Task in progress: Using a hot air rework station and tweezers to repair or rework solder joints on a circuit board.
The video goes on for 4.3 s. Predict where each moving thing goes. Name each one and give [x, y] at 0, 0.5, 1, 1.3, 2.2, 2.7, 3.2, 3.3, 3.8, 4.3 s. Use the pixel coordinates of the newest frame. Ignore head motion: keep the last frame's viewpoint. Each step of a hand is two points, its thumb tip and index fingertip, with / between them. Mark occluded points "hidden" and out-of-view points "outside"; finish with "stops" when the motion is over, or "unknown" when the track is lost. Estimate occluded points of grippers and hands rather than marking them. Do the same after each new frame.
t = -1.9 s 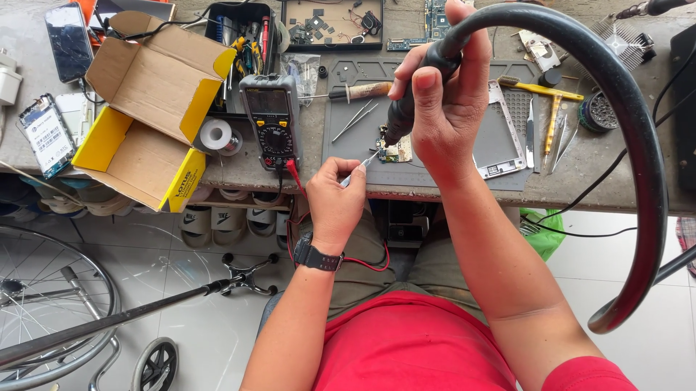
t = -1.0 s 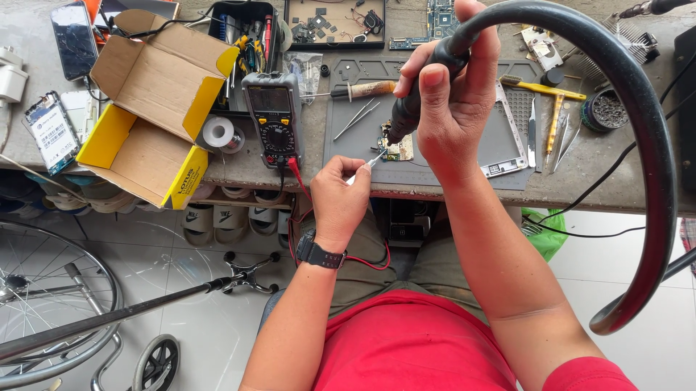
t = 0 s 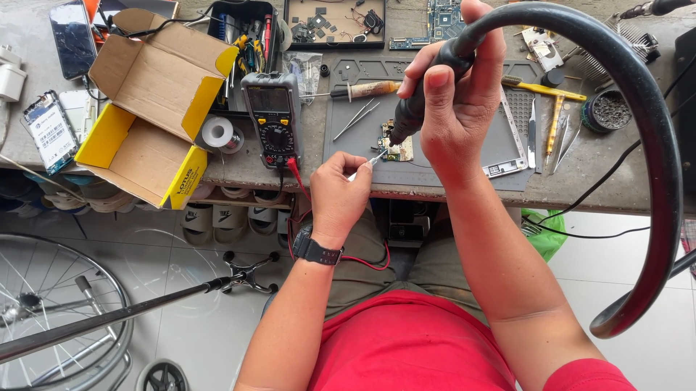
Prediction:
black hot air gun with hose: [411, 110] [407, 117] [405, 124] [405, 125] [392, 117] [392, 110] [400, 109] [403, 108] [406, 115] [443, 89]
right hand: [439, 70]/[464, 10] [435, 80]/[460, 19] [428, 93]/[451, 31] [427, 93]/[449, 31] [413, 78]/[437, 16] [411, 67]/[435, 9] [418, 66]/[442, 7] [422, 65]/[447, 6] [417, 79]/[440, 19] [432, 95]/[451, 33]

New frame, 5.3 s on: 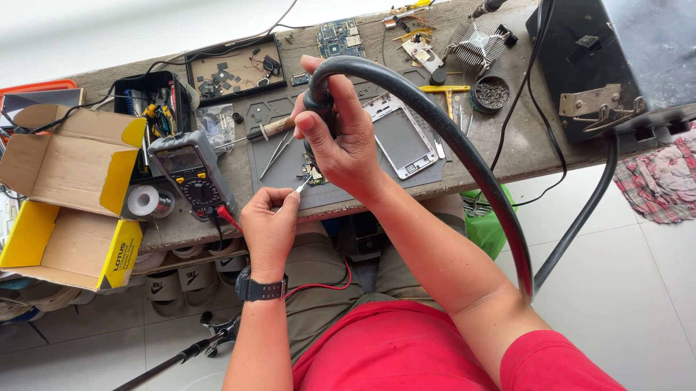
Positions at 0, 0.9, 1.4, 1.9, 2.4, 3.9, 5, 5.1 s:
black hot air gun with hose: [318, 109] [296, 99] [307, 103] [294, 107] [278, 133] [267, 139] [284, 150] [282, 152]
right hand: [304, 116]/[308, 64] [279, 107]/[283, 54] [289, 109]/[293, 56] [284, 120]/[286, 63] [281, 107]/[286, 51] [268, 101]/[274, 46] [287, 115]/[294, 60] [285, 118]/[291, 62]

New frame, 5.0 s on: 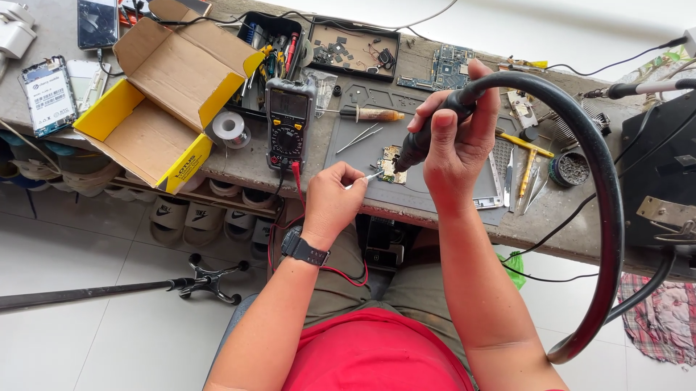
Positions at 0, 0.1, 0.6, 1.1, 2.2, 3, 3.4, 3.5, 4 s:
black hot air gun with hose: [418, 141] [416, 142] [407, 141] [402, 133] [427, 136] [437, 152] [440, 154] [440, 160] [431, 158]
right hand: [446, 113]/[470, 69] [443, 115]/[468, 70] [435, 110]/[460, 65] [428, 98]/[453, 54] [452, 104]/[478, 59] [456, 118]/[483, 75] [450, 125]/[487, 77] [448, 126]/[485, 79] [441, 123]/[478, 76]

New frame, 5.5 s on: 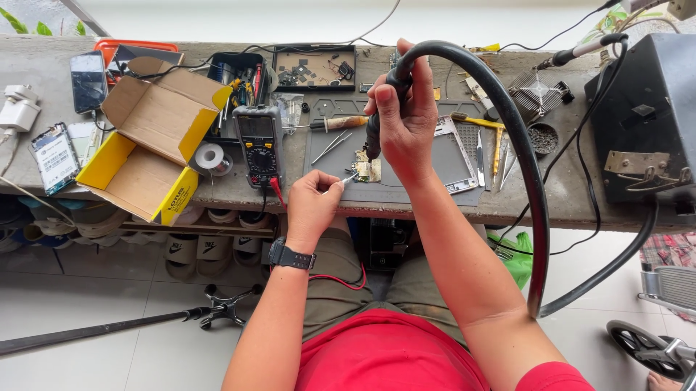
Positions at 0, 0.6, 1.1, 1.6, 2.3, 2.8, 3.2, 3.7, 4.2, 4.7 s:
black hot air gun with hose: [374, 128] [360, 130] [365, 128] [376, 141] [368, 125] [352, 124] [355, 131] [365, 138] [369, 133] [358, 127]
right hand: [383, 87]/[401, 46] [366, 90]/[382, 47] [372, 89]/[387, 48] [387, 107]/[403, 67] [381, 90]/[398, 49] [363, 89]/[378, 48] [366, 98]/[380, 55] [377, 104]/[393, 61] [382, 99]/[397, 56] [367, 88]/[382, 47]

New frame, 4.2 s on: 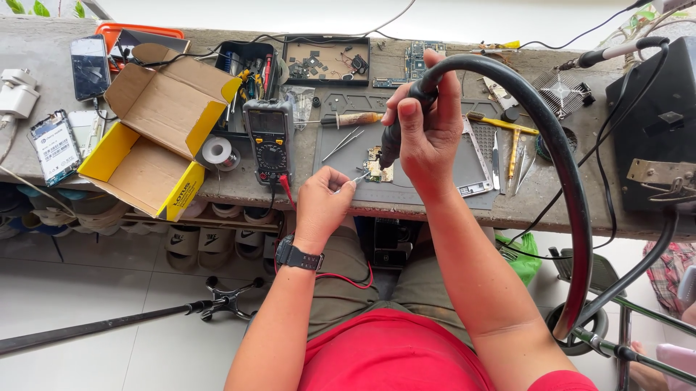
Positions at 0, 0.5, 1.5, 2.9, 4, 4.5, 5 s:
black hot air gun with hose: [393, 137] [380, 130] [383, 127] [384, 130] [391, 135] [386, 139] [392, 140]
right hand: [409, 101]/[427, 56] [392, 89]/[410, 45] [395, 84]/[414, 41] [398, 89]/[416, 45] [405, 88]/[425, 44] [400, 98]/[420, 50] [408, 99]/[430, 52]

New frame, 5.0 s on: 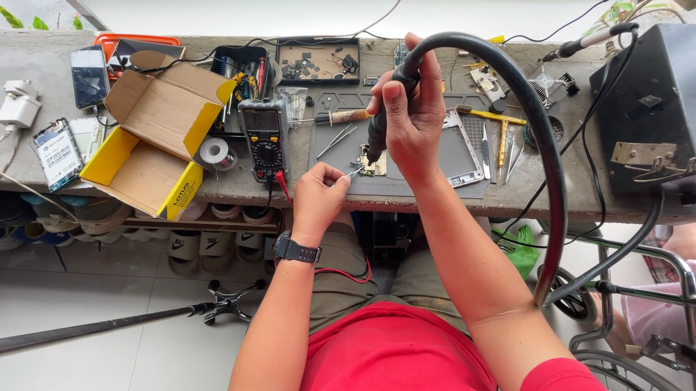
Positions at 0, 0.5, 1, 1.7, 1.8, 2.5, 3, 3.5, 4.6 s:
black hot air gun with hose: [378, 127] [386, 129] [378, 126] [374, 124] [376, 123] [379, 129] [370, 119] [362, 123] [365, 134]
right hand: [391, 86]/[411, 41] [403, 83]/[422, 40] [399, 82]/[420, 40] [396, 79]/[415, 39] [396, 79]/[415, 39] [395, 85]/[412, 43] [382, 74]/[398, 32] [373, 79]/[390, 35] [378, 98]/[392, 55]

